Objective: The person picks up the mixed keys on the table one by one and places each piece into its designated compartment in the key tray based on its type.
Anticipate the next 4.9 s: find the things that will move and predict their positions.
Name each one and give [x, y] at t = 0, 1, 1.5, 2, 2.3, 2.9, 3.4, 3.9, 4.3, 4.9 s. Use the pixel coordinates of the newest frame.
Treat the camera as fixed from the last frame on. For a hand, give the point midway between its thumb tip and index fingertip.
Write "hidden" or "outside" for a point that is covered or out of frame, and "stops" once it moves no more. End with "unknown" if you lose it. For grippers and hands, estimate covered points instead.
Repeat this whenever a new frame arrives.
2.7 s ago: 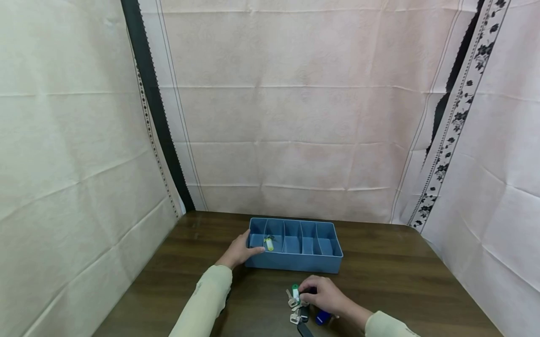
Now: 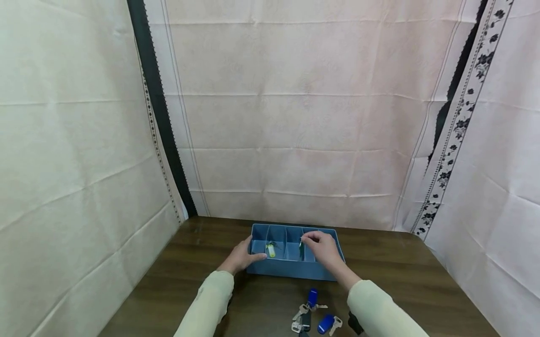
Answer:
key with green tag: [301, 246] [299, 238] [294, 257] stops
right hand: [300, 238] [298, 226] [300, 227] [307, 231] [314, 233] [319, 246] [315, 273] [312, 292] [310, 300] [308, 304]

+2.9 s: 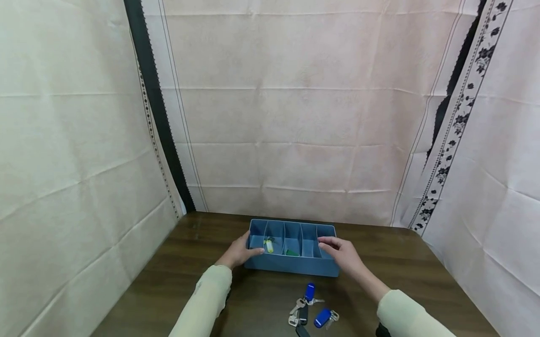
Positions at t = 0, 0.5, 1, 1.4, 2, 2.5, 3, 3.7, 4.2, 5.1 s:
key with blue tag: [310, 294] [310, 294] [310, 294] [309, 294] [308, 292] [309, 292] [313, 286] [314, 261] [314, 246] [313, 235]
right hand: [316, 242] [312, 268] [309, 288] [307, 295] [305, 299] [307, 295] [310, 281] [314, 253] [315, 237] [313, 225]

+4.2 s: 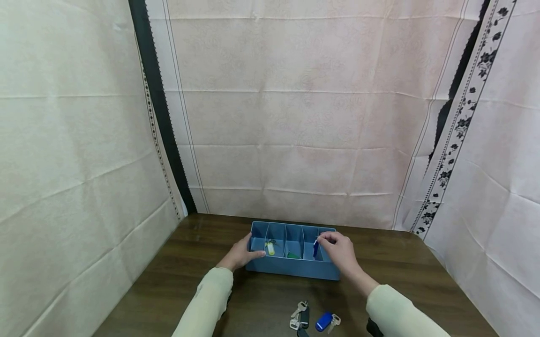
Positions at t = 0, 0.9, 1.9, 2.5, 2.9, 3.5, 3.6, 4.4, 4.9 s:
key with blue tag: [316, 248] [315, 237] [315, 257] stops
right hand: [316, 239] [315, 227] [319, 231] [318, 231] [320, 232] [326, 240] [327, 242] [330, 262] [334, 279]

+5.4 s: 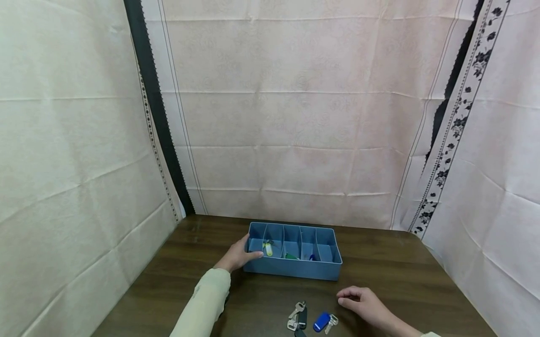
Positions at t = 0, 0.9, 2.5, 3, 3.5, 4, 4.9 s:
key with blue tag: [323, 322] [323, 322] [321, 319] [322, 305] [322, 286] [321, 271] [318, 245]
right hand: [336, 298] [332, 317] [327, 315] [325, 296] [324, 279] [322, 263] [319, 237]

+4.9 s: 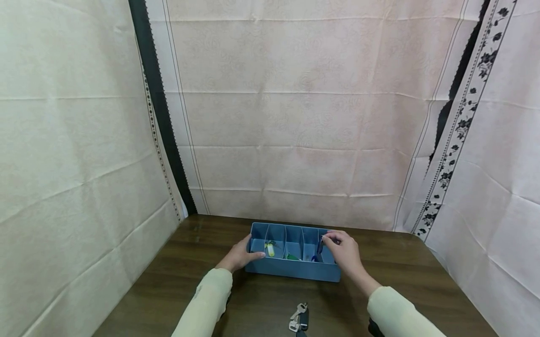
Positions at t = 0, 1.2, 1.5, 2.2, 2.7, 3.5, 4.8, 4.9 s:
key with blue tag: [321, 246] [312, 239] [311, 239] [308, 250] stops
right hand: [321, 238] [312, 231] [312, 230] [314, 230] [311, 233] [311, 251] [309, 296] [308, 296]

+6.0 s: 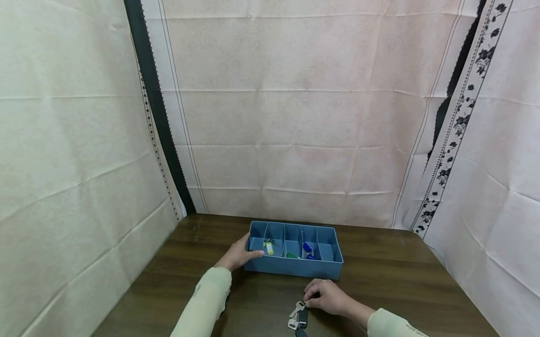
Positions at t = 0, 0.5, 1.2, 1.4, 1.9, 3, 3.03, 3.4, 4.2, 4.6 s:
key with black tag: [302, 314] [302, 314] [301, 308] [302, 300] [307, 289] [314, 263] [315, 263] [319, 256] [328, 242] [331, 240]
right hand: [302, 303] [303, 304] [301, 291] [302, 286] [304, 277] [314, 254] [314, 253] [318, 246] [328, 231] [332, 230]

